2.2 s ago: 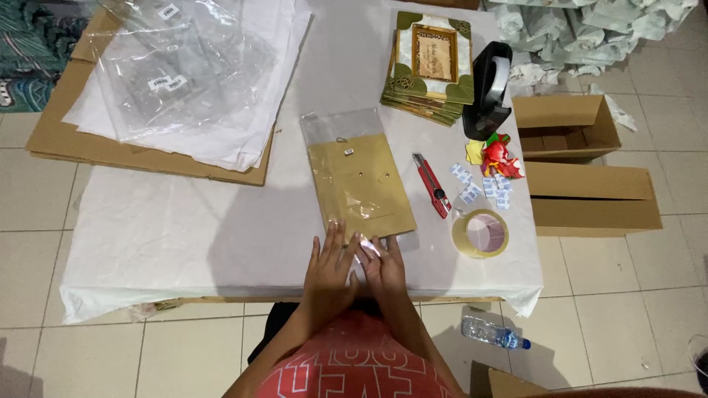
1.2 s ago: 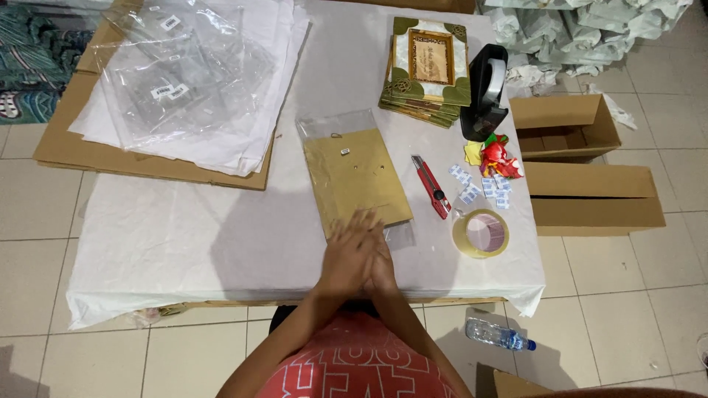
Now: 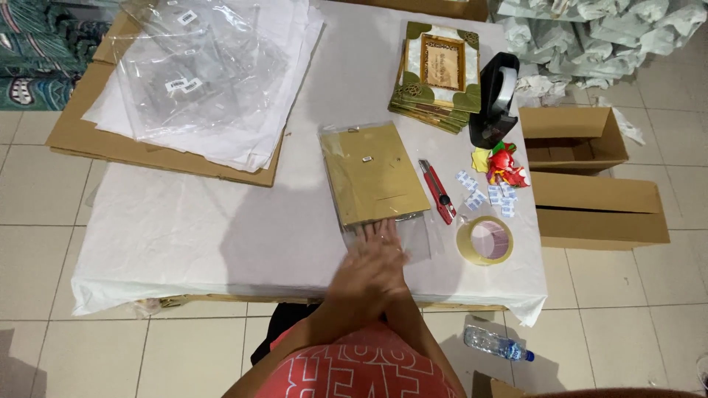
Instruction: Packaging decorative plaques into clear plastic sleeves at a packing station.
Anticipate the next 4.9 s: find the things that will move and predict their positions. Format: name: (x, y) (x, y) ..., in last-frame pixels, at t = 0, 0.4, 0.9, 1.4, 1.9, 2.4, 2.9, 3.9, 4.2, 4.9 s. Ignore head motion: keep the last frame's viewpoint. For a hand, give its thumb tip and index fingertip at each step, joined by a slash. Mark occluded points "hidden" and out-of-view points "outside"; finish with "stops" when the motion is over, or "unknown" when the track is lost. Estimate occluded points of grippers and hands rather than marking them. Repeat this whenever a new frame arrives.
clear plastic sleeve: (377, 193) (372, 195) (368, 196) (368, 196) (365, 194) stops
white and blue silica gel packet: (467, 180) (467, 180) (467, 180) (467, 180) (467, 180) (467, 180) (467, 180) (467, 180) (459, 194) (438, 230)
left hand: (392, 277)/(409, 257) (348, 266)/(343, 279) (342, 269)/(337, 283) (342, 271)/(338, 280) (339, 264)/(338, 239) (341, 262)/(355, 243) (327, 261)/(342, 237) (334, 257)/(345, 238) stops
right hand: (405, 234)/(392, 216) (368, 225)/(376, 207) (363, 225)/(369, 209) (363, 219)/(366, 215) (355, 252)/(357, 225) (350, 251)/(347, 220) (356, 250)/(367, 222) (430, 272)/(432, 246) (463, 186)/(461, 182) (448, 229)/(450, 228)

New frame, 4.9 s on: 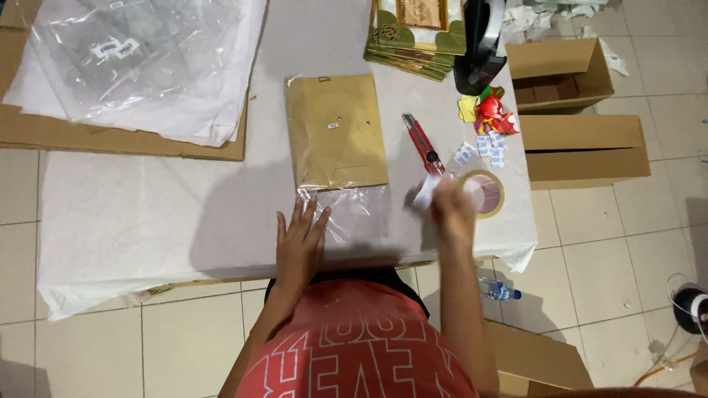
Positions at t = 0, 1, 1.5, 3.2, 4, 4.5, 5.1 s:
clear plastic sleeve: (340, 158) (343, 156) (354, 147) (349, 164) stops
white and blue silica gel packet: (426, 192) (344, 186) (350, 144) (329, 107) stops
left hand: (321, 229)/(330, 208) (350, 220)/(353, 199) (364, 187)/(369, 158) (326, 240)/(349, 216) (332, 233)/(349, 215) stops
right hand: (437, 190)/(438, 189) (344, 202)/(352, 174) (363, 167)/(360, 149) (439, 239)/(440, 243) (449, 142)/(460, 119) (449, 139)/(456, 118) (467, 108)/(470, 111)

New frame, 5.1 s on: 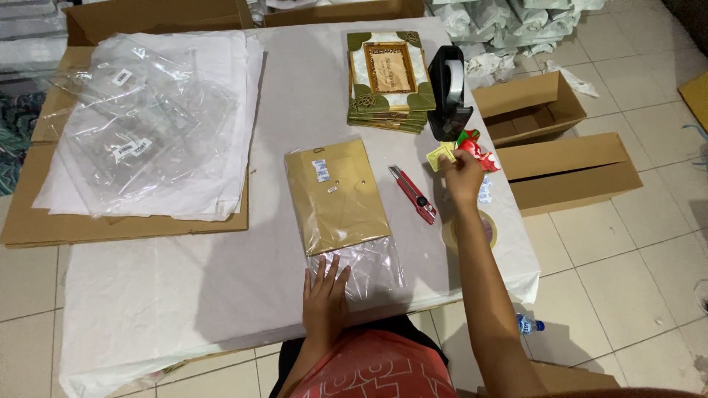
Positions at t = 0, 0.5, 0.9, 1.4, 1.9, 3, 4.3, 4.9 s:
clear plastic sleeve: (344, 222) (344, 222) (344, 222) (343, 223) (344, 217) (342, 206) stops
small yellow label card: (441, 157) (387, 266) (362, 318) (366, 312) (352, 259) (350, 217) (351, 188) (349, 185)
left hand: (336, 289)/(347, 269) (342, 285)/(348, 269) (346, 283)/(351, 270) (347, 283)/(350, 268) (355, 276)/(355, 259) (350, 273)/(357, 255) (351, 273)/(356, 254) (345, 273)/(352, 256)
right hand: (444, 156)/(447, 158) (389, 268)/(398, 249) (372, 320)/(362, 311) (378, 307)/(367, 301) (357, 284)/(349, 271) (373, 257)/(358, 236) (334, 220)/(342, 197) (326, 222)/(338, 194)

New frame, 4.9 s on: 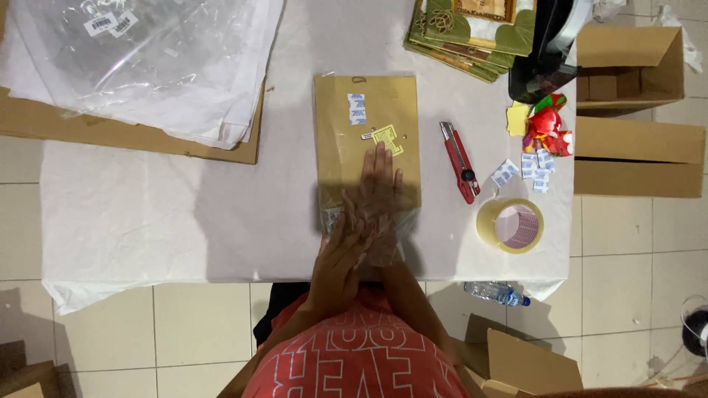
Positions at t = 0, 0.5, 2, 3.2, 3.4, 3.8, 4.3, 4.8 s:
clear plastic sleeve: (368, 168) (367, 169) (363, 182) stops
small yellow label card: (387, 142) (380, 134) (366, 170) stops
left hand: (361, 253)/(374, 237) (356, 257)/(371, 242) (338, 271)/(351, 253) (314, 260)/(318, 250) (322, 263)/(327, 256) (326, 263)/(335, 250) (332, 258)/(336, 242) (334, 259)/(332, 248)
right hand: (349, 182)/(372, 151) (352, 184)/(367, 151) (355, 297)/(349, 274) (409, 252)/(406, 243) (399, 260)/(395, 250) (395, 251)/(391, 241) (389, 254)/(388, 255) (378, 261)/(384, 259)

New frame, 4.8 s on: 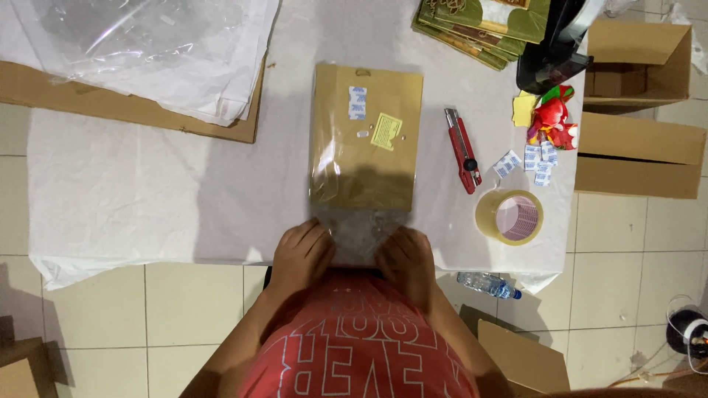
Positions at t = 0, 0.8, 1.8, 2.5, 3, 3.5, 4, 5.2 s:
tan-backed decorative plaque: (365, 137) (358, 160) (356, 157) (356, 157) (356, 157) (356, 157) (356, 157) (360, 146)
clear plastic sleeve: (363, 165) (358, 183) (358, 179) (358, 177) (354, 162) (355, 157) (355, 156) (359, 145)
left hand: (333, 243)/(332, 232) (316, 253)/(325, 242) (320, 245)/(321, 242) (326, 237)/(322, 237) (334, 227)/(325, 234) (334, 204)/(326, 212) (338, 191)/(328, 195) (342, 186)/(334, 179)
right hand: (377, 248)/(384, 246) (372, 263)/(380, 260) (389, 249)/(387, 225) (391, 240)/(392, 222) (396, 221)/(392, 221) (383, 200)/(391, 201) (377, 190)/(384, 197) (381, 180)/(382, 174)

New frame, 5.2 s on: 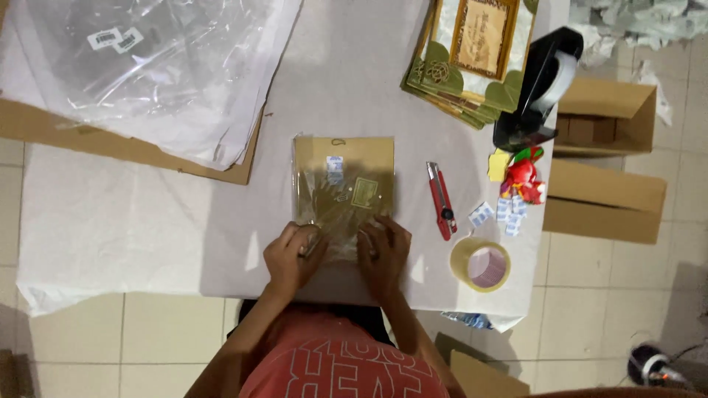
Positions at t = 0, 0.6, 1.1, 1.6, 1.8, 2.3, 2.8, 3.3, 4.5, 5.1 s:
tan-backed decorative plaque: (344, 198) (347, 187) (355, 154) (346, 146) stops
clear plastic sleeve: (343, 198) (347, 185) (354, 150) (345, 144) (345, 144) (349, 147) (350, 141) (351, 142) (345, 139) (341, 140)
strip of clear tape: hidden hidden hidden hidden hidden (542, 114) (548, 124) (537, 139) (359, 147) (346, 154)
left hand: (325, 236)/(318, 230) (336, 220)/(299, 197) (333, 191)/(307, 139) (334, 178)/(322, 95) (335, 182)/(322, 96) (338, 179)/(323, 95) (341, 175)/(321, 90) (342, 175)/(320, 91) (336, 177)/(316, 91) (336, 177)/(313, 94)
right hand: (361, 233)/(362, 228) (361, 217)/(378, 181) (364, 181)/(394, 118) (359, 177)/(393, 118) (430, 161)/(445, 120) (546, 112)/(557, 105) (565, 118)/(580, 117) (541, 136)/(543, 140) (362, 162)/(363, 139) (347, 162)/(371, 132)

